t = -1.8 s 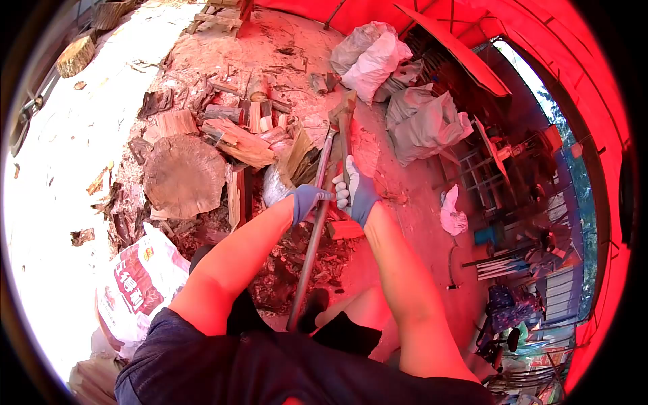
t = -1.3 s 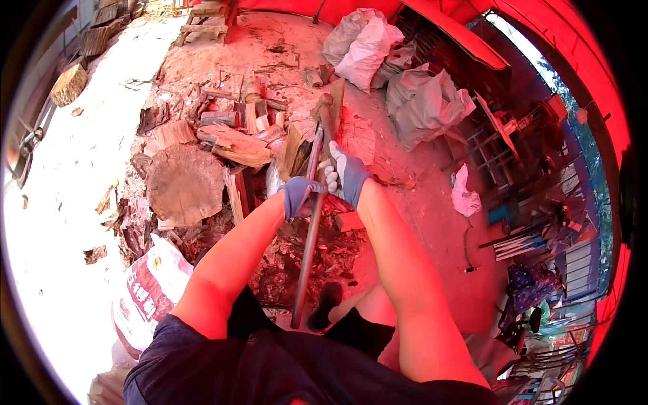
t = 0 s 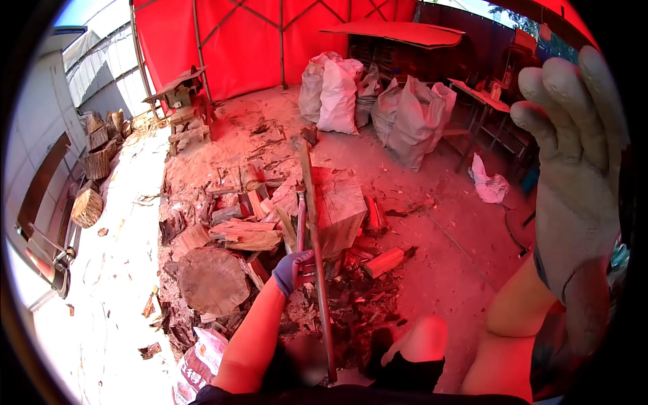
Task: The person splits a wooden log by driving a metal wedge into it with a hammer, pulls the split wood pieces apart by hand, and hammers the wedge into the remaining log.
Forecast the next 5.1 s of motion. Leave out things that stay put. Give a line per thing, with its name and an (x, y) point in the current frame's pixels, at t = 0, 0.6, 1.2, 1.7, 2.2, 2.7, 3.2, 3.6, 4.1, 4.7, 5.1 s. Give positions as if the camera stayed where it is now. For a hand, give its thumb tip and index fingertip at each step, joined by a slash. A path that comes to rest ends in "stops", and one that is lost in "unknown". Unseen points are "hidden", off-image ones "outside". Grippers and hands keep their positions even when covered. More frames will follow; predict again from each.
hatchet with shiny metal handle: (301, 223) (300, 222) (300, 220) (300, 219) (300, 219) (301, 220) (300, 219) (296, 217) (278, 224) (263, 272) (309, 307)
long-handled metal splitting blade: (317, 248) (317, 248) (317, 248) (317, 248) (317, 248) (317, 248) (315, 243) (329, 236) (348, 231) (357, 233) (356, 236)

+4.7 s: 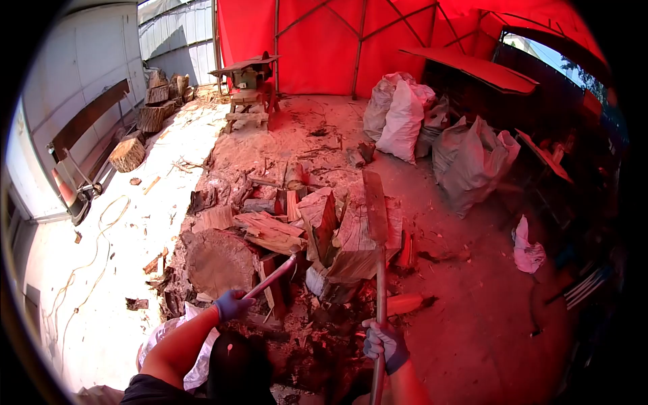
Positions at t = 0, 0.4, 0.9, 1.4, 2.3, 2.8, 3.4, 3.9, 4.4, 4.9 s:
hatchet with shiny metal handle: (271, 276) (306, 326) (301, 352) stops
long-handled metal splitting blade: (381, 271) (378, 274) (375, 265) (375, 259) (368, 265) (376, 260) (432, 271) (416, 285) (415, 305) (414, 291)
large cracked log: (359, 243) (359, 243) (359, 243) (359, 243) (359, 243) (359, 243) (363, 229) (360, 231) (364, 233) (366, 224)
split wood chunk: (319, 218) (319, 218) (319, 218) (320, 216) (277, 223) (261, 220) stops
left hand: (256, 303)/(252, 303) (283, 333)/(280, 328) (324, 274)/(323, 259) (320, 217)/(313, 187) (260, 207)/(239, 186) (309, 240)/(301, 210) (325, 240)/(333, 194) (342, 208)/(330, 176) (376, 205)/(355, 179) (380, 211)/(380, 186)
right hand: (377, 325)/(367, 326) (366, 327)/(360, 328) (360, 323)/(355, 332) (359, 320)/(356, 327) (354, 317)/(350, 327) (367, 321)/(365, 323) (417, 322)/(411, 322) (410, 320)/(406, 321) (407, 323)/(408, 324) (408, 317)/(406, 316)

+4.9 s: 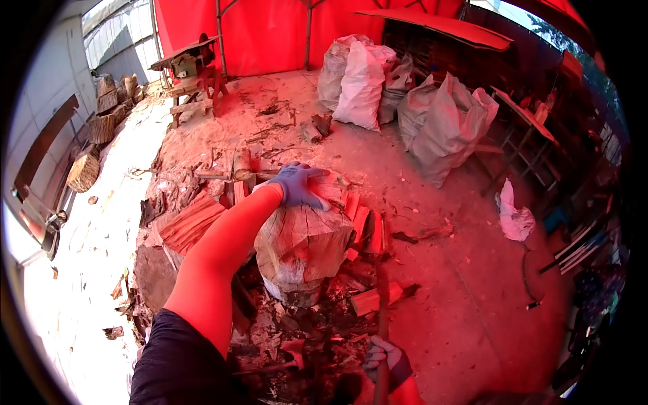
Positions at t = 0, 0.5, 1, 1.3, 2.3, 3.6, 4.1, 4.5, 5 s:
long-handled metal splitting blade: (383, 309) (374, 319) (382, 316) (381, 309) (261, 336) (249, 266) (254, 299) (254, 303) (255, 305)
left hand: (324, 209)/(324, 171) (293, 210)/(293, 170) (289, 216)/(267, 180) (284, 213)/(256, 183) outside (252, 394)/(260, 384) outside stops
right hand: (378, 338)/(374, 341) (372, 343)/(370, 346) (377, 339)/(375, 343) (374, 337)/(373, 339) (235, 403)/(242, 400) (201, 342)/(210, 344) (240, 355)/(250, 356) stops

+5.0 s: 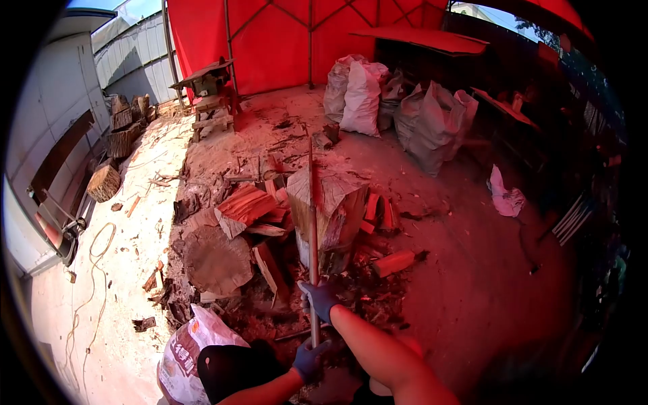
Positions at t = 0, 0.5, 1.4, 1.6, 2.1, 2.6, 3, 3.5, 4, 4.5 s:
hatchet with shiny metal handle: (298, 333) (298, 333) (315, 328) (316, 333) (307, 314) (256, 271) (272, 244) (264, 222) (270, 213) (294, 177)
long-handled metal splitting blade: (313, 238) (330, 227) (329, 245) stops
left hand: (332, 343)/(330, 344) (372, 329)/(371, 330) (311, 332)/(301, 326) (304, 342)/(298, 338) (306, 332)/(304, 338) (275, 320)/(272, 328) (280, 319)/(292, 318) (282, 253)/(281, 263) (288, 239)/(286, 244) (306, 192)/(305, 207)
right hand: (301, 282)/(308, 287) (334, 275)/(338, 277) (361, 266)/(362, 263) (369, 267)/(370, 264) (391, 276)/(391, 275) (378, 304)/(381, 306) (372, 316)/(375, 316) (376, 332)/(375, 337) (355, 325)/(354, 330) (371, 313)/(370, 317)

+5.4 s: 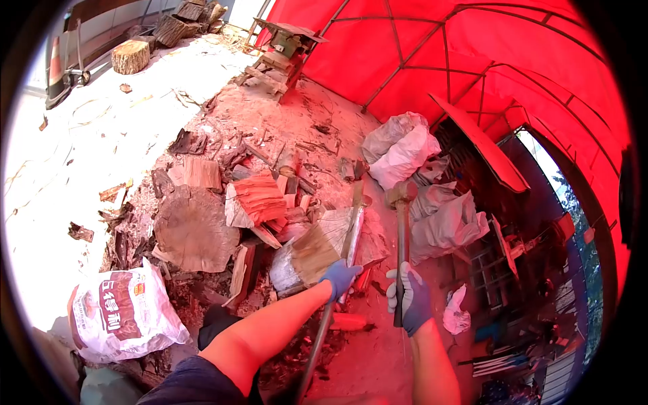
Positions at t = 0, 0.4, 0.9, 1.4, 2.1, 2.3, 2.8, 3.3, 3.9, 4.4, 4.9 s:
short sledgehammer: (402, 228) (388, 213) (372, 223) (386, 216) (373, 220) (397, 212) (371, 227) (420, 194) (486, 173) (571, 143) (418, 211)
left hand: (362, 266)/(356, 275) (361, 265)/(355, 271) (360, 269)/(355, 275) (358, 269)/(352, 276) (356, 264)/(339, 266) (355, 264)/(339, 271) (351, 267)/(338, 267) (353, 270)/(337, 271) stops
right hand: (409, 265)/(392, 279) (398, 238)/(384, 255) (380, 254)/(375, 271) (397, 242)/(385, 259) (388, 245)/(376, 266) (406, 241)/(389, 265) (384, 255)/(372, 282) (414, 234)/(397, 250) (434, 226)/(418, 238) (527, 197)/(491, 203) (425, 249)/(405, 275)

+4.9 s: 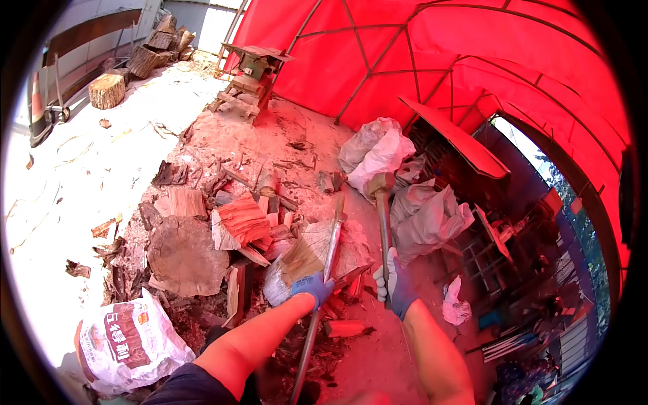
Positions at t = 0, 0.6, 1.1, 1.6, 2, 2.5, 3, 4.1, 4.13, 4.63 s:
short sledgehammer: (383, 215) (340, 244) (511, 147) (467, 125) (354, 243) (575, 81) (406, 222) (510, 66) (523, 60) (402, 222)
right hand: (397, 248)/(382, 274) (359, 266)/(353, 292) (443, 208)/(416, 215) (469, 190)/(441, 216) (360, 267)/(354, 290) (553, 122)/(515, 130) (417, 255)/(401, 281) (490, 118)/(487, 133) (493, 105)/(491, 122) (396, 257)/(401, 267)

